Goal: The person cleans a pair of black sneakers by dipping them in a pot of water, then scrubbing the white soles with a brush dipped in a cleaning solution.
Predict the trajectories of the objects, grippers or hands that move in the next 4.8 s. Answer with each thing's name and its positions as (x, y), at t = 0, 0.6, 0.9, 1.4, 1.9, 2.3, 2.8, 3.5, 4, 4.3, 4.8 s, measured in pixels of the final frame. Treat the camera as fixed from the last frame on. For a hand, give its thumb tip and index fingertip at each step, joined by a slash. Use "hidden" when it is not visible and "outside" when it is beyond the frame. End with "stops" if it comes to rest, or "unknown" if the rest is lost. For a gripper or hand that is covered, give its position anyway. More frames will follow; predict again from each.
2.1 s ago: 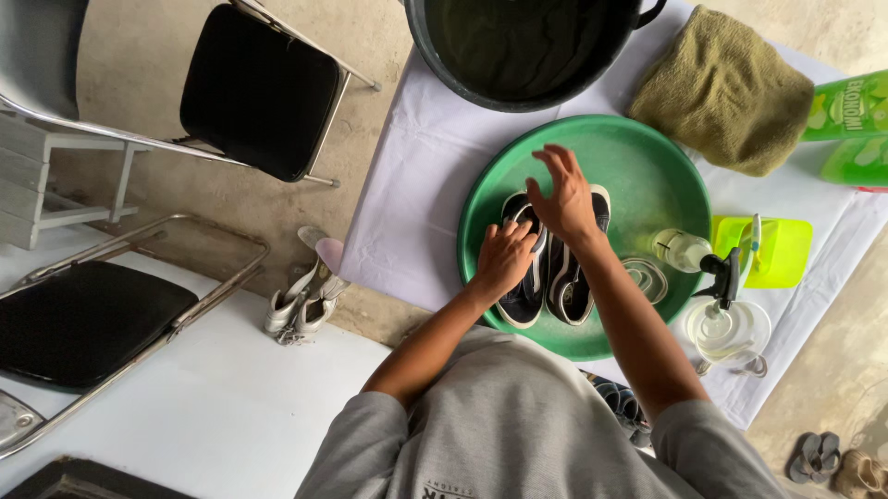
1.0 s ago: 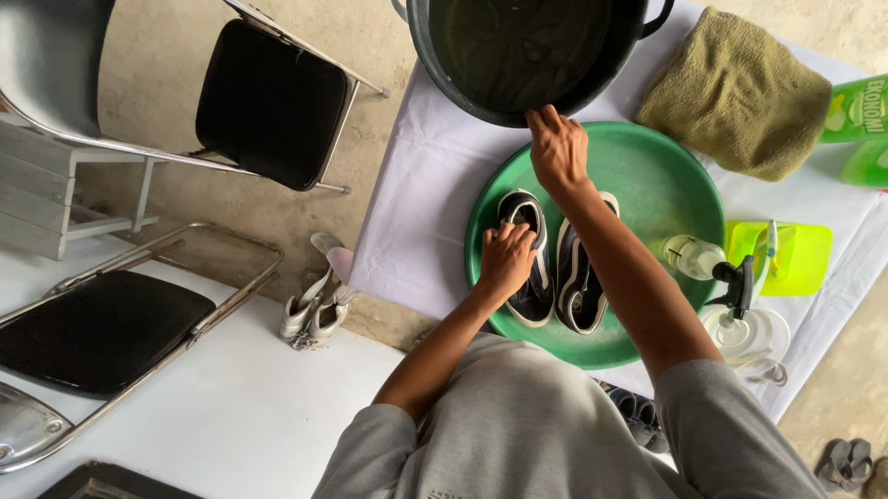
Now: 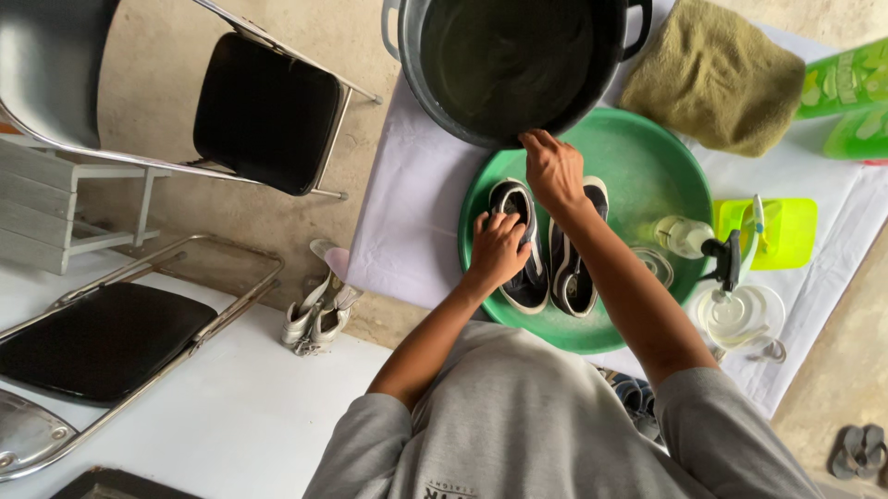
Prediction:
black pot with two handles: (512, 50) (494, 57) stops
black sneaker with white sole: (574, 255) (577, 248) (584, 255) (587, 251) (587, 248) (568, 246) (546, 239) (550, 243) (560, 263) (566, 270) (556, 262)
left hand: (529, 245)/(523, 228) (532, 253)/(522, 233) (550, 269)/(542, 236) (552, 255)/(553, 223) (570, 257)/(549, 219) (529, 227)/(573, 237) (508, 218)/(556, 222) (515, 219)/(555, 223) (539, 239)/(563, 244) (558, 257)/(572, 254) (542, 247)/(561, 248)
right hand: (530, 143)/(522, 133) (598, 273)/(605, 260) (615, 276)/(611, 276) (628, 277)/(615, 292) (620, 278)/(609, 288) (613, 275)/(609, 288) (566, 290)/(573, 281) (601, 249)/(602, 243) (650, 216)/(643, 215) (647, 201)/(642, 200) (594, 257)/(608, 240)

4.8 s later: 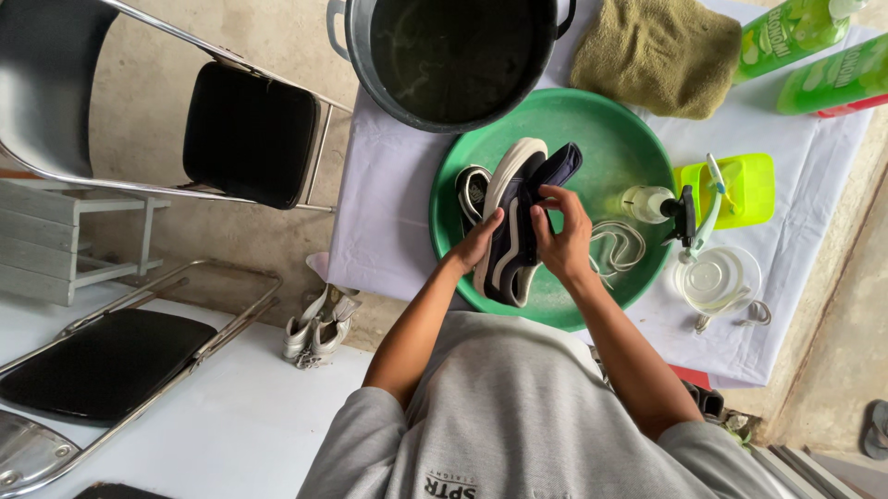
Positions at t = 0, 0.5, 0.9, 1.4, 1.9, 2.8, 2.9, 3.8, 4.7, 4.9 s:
black sneaker with white sole: (512, 222) (504, 196) (473, 176) (434, 64) (423, 37) (437, 53) (438, 53) (435, 54) (434, 35) (436, 35)
left hand: (498, 209)/(522, 213) (502, 210)/(501, 194) (470, 188)/(465, 165) (437, 59)/(414, 56) (406, 6)/(421, 34) (431, 21)/(423, 49) (438, 23)/(432, 57) (440, 37)/(436, 60) (417, 33)/(414, 50) (415, 37)/(408, 48)
right hand: (540, 206)/(549, 188) (510, 215)/(524, 197) (491, 188)/(497, 179) (457, 68)/(454, 59) (435, 36)/(443, 18) (450, 67)/(469, 60) (452, 68)/(471, 59) (449, 61)/(466, 76) (435, 69)/(431, 68) (432, 70)/(423, 52)

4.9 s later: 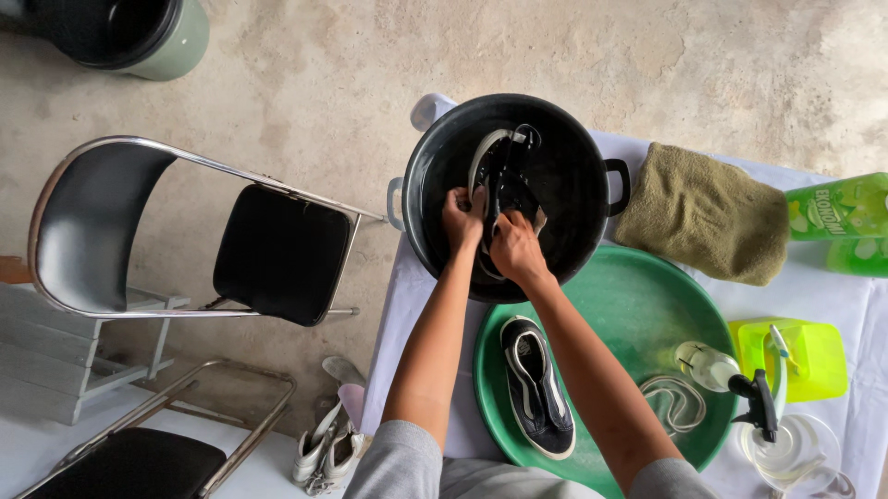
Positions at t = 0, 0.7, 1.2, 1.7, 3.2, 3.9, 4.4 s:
black sneaker with white sole: (504, 194) (508, 192) (508, 189) (510, 187) (511, 181) (522, 167) (539, 170)
left hand: (481, 190)/(470, 194) (487, 199)/(474, 180) (484, 201)/(476, 194) (481, 200)/(477, 193) (480, 198)/(480, 198) (487, 197)/(482, 168) (496, 203)/(501, 159)
right hand: (501, 234)/(493, 216) (486, 237)/(492, 208) (494, 228)/(501, 212) (493, 226)/(500, 215) (504, 218)/(509, 206) (536, 208)/(540, 177) (527, 192)/(537, 173)

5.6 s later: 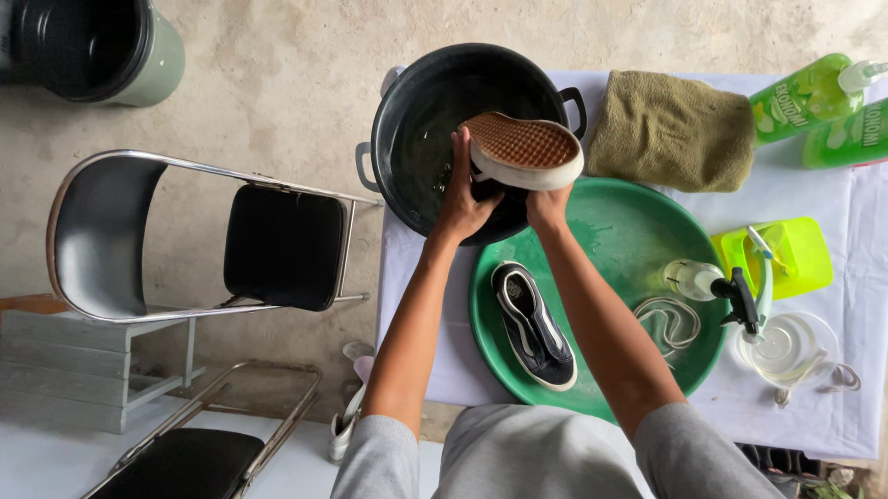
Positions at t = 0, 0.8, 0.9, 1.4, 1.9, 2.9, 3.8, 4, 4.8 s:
black sneaker with white sole: (519, 151) (515, 166) (519, 171) (525, 188) (551, 219) (654, 340) (619, 339) (606, 323) (593, 326)
left hand: (500, 196)/(461, 133) (479, 184)/(463, 137) (481, 192)/(467, 142) (489, 197)/(474, 155) (514, 224)/(500, 184) (629, 351)/(608, 292) (595, 354)/(587, 327) (584, 335)/(564, 339) (575, 335)/(561, 329)
right hand: (533, 164)/(541, 148) (513, 187)/(535, 151) (517, 188)/(540, 151) (531, 194)/(547, 164) (560, 223)/(575, 194) (662, 353)/(683, 325) (646, 358)/(646, 333) (635, 343)/(632, 323) (617, 330)/(618, 319)

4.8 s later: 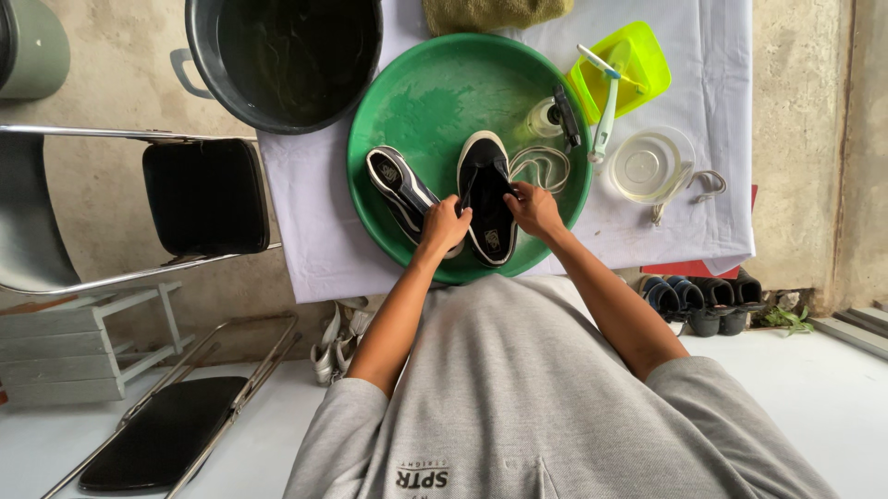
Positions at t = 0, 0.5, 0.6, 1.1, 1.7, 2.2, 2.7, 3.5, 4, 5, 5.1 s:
pale green long-handled brush: (606, 116) (606, 116) (606, 116) (604, 109) (594, 104) (600, 107) (637, 73) (648, 85) (639, 95) (622, 133) (616, 146)
left hand: (470, 209)/(459, 209) (477, 214)/(457, 200) (477, 217)/(460, 204) (477, 217)/(461, 204) (480, 216)/(463, 202) (479, 217)/(462, 203) (478, 219)/(462, 205) (478, 222)/(463, 210) (479, 228)/(463, 214) (579, 207)/(562, 151) (579, 202)/(566, 165)
right hand: (508, 193)/(511, 184) (566, 164)/(565, 172) (602, 141)/(601, 149) (593, 117)/(619, 108) (609, 110)/(595, 93) (605, 114)/(605, 88) (640, 72)/(655, 77) (653, 80)/(666, 67) (644, 87)/(657, 73) (631, 111)/(634, 121) (623, 124)/(623, 135)

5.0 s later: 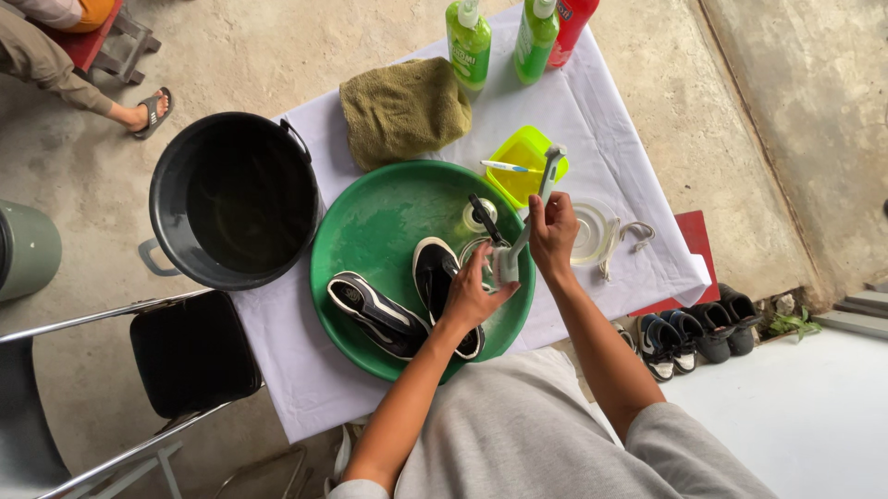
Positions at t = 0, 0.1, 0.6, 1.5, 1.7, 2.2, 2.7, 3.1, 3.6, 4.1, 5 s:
pale green long-handled brush: (533, 215) (534, 225) (546, 210) (552, 210) (551, 213) (551, 189) (542, 196) (544, 182) (542, 183) (531, 190) (535, 191)
left hand: (515, 285)/(488, 241) (516, 280)/(498, 250) (519, 283)/(511, 265) (455, 298)/(451, 287) stops
right hand: (533, 197)/(540, 203) (533, 207)/(538, 215) (526, 244)/(528, 230) (568, 251)/(572, 220) (573, 254)/(572, 230) (570, 206)/(563, 195) (558, 209)/(557, 202) (555, 205)/(554, 197) (556, 203)/(554, 199) (550, 208)/(549, 201) (560, 207)/(558, 203)

